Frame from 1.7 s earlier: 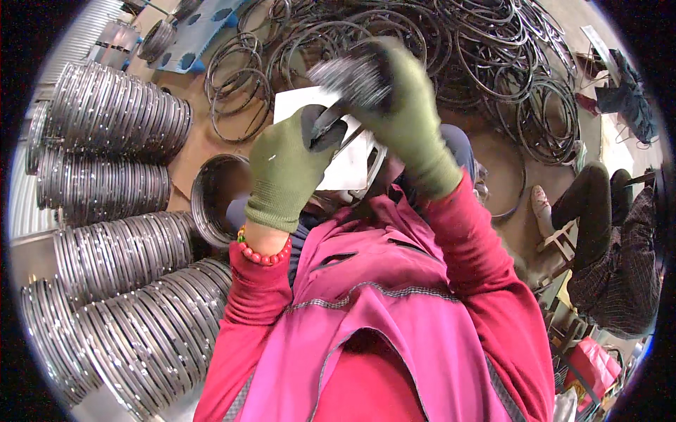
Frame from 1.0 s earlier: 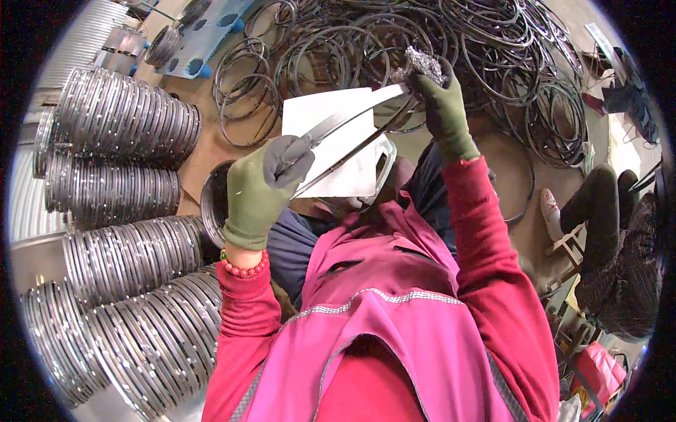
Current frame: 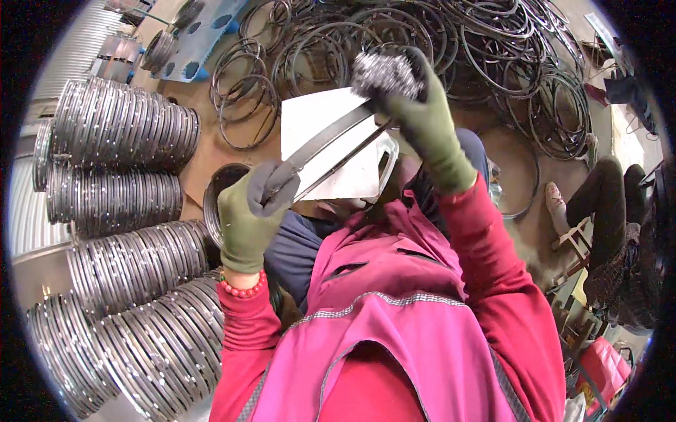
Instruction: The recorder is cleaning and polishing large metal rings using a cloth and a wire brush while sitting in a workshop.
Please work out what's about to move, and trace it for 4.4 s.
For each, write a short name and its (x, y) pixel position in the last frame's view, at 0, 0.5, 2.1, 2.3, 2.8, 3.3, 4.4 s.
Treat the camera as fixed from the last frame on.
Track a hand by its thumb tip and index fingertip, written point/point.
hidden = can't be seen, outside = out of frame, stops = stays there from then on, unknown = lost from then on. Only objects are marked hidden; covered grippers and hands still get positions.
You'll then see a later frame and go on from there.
large metal ring: (334, 148) (338, 143) (346, 144) (321, 151) (330, 148) (332, 146) (335, 111)
steel wool scrubber: (384, 74) (407, 71) (591, 217) (554, 191) (549, 192) (538, 190) (499, 102)
left hand: (289, 180)/(279, 170) (292, 179)/(283, 168) (325, 119)/(313, 102) (313, 125)/(302, 109) (309, 126)/(296, 110) (304, 126)/(294, 109) (313, 112)/(298, 104)
right hand: (379, 91)/(389, 56) (396, 83)/(409, 59) (601, 219)/(598, 202) (573, 196)/(570, 191) (562, 187)/(557, 182) (549, 185)/(546, 180) (504, 104)/(503, 80)

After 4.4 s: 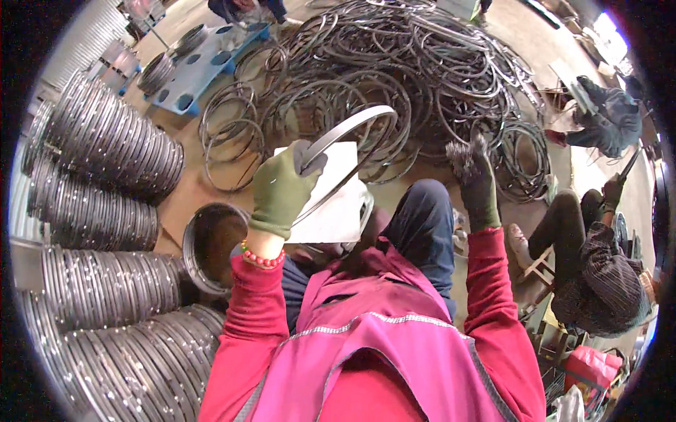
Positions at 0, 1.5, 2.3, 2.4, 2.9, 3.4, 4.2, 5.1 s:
large metal ring: (338, 164) (339, 151) (353, 149) (352, 149) (342, 160) (357, 151) (342, 164) (338, 172)
steel wool scrubber: (463, 157) (353, 98) (377, 89) (375, 94) (348, 112) (389, 96) (401, 106) (335, 132)
left hand: (321, 162)/(308, 154) (333, 163)/(320, 154) (339, 162)/(327, 155) (335, 165)/(324, 158) (335, 163)/(322, 156) (342, 166)/(330, 162) (315, 178)/(305, 171) (320, 184)/(309, 176)
right hand: (467, 159)/(467, 139) (345, 117)/(357, 81) (360, 111)/(373, 80) (358, 113)/(374, 85) (347, 130)/(355, 89) (369, 114)/(385, 89) (397, 111)/(403, 93) (343, 145)/(353, 101)

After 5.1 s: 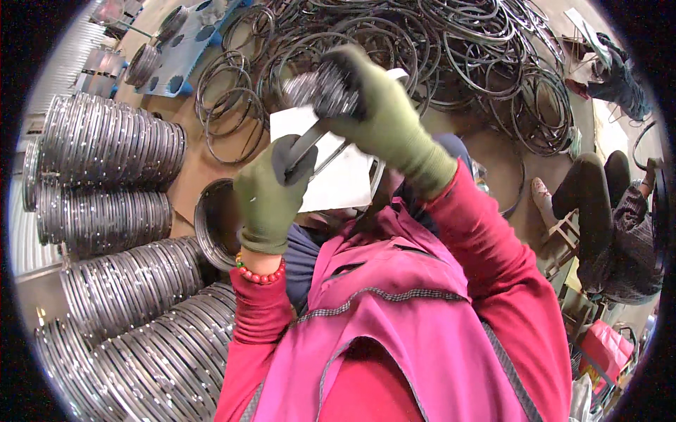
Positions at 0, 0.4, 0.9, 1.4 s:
steel wool scrubber: (322, 90) (379, 54) (331, 100) (311, 171)
left hand: (312, 154)/(298, 146) (319, 160)/(305, 151) (312, 166)/(299, 157) (298, 173)/(290, 161)
right hand: (335, 104)/(339, 49) (367, 86)/(373, 43) (338, 119)/(342, 59) (325, 178)/(323, 111)

